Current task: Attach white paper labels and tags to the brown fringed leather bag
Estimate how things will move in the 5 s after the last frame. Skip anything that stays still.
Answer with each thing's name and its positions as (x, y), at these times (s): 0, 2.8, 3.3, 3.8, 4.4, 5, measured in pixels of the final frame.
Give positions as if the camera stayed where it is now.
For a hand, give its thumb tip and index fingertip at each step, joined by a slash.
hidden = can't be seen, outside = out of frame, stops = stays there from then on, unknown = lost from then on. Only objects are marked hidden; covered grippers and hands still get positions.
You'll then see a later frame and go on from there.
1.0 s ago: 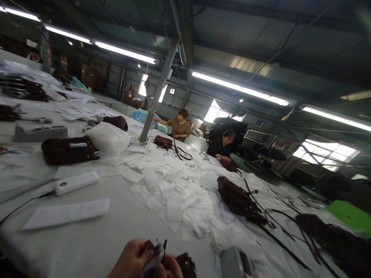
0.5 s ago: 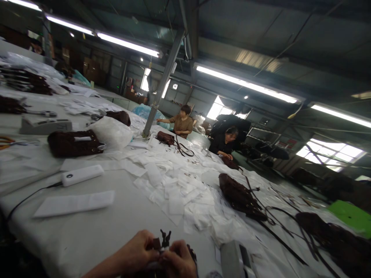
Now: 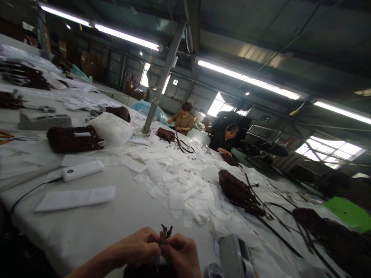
brown fringed leather bag: (152, 270) hidden hidden outside outside outside

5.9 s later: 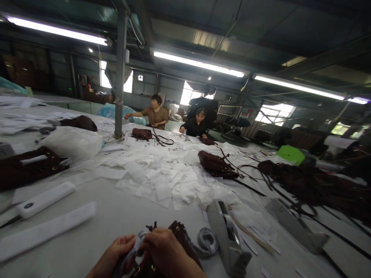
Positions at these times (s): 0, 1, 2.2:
brown fringed leather bag: (168, 253) (157, 265) (156, 257)
small white paper wrap: (141, 239) (130, 242) hidden
left hand: (142, 237)/(138, 249) (140, 229)/(135, 238) unknown
right hand: (145, 243)/(143, 250) (140, 238)/(141, 235) (174, 226)/(173, 221)

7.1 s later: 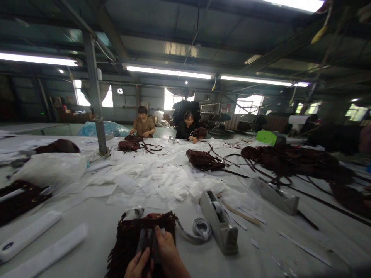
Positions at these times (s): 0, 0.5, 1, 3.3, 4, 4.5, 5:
white paper strip: (148, 241) (147, 251) (145, 247) (146, 252) (142, 248) (145, 249) (145, 255)
left hand: (151, 246)/(154, 255) (142, 239)/(142, 239) (123, 243)/(122, 240) (147, 239)/(149, 246) (145, 246)/(148, 244) unknown
right hand: (155, 224)/(150, 236) (149, 242)/(146, 237) (150, 239)/(146, 236) (152, 242)/(152, 242) (144, 239)/(143, 244) (145, 240)/(147, 248) (145, 236)/(146, 247)

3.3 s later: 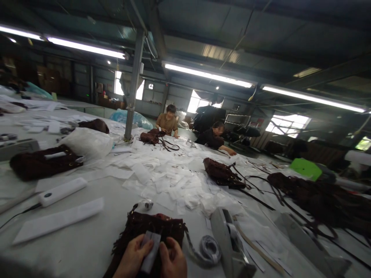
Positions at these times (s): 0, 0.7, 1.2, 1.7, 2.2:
right hand: (158, 244)/(157, 243) (151, 237)/(149, 242) (153, 238)/(152, 248) (154, 235)/(152, 247) (157, 233)/(156, 252)

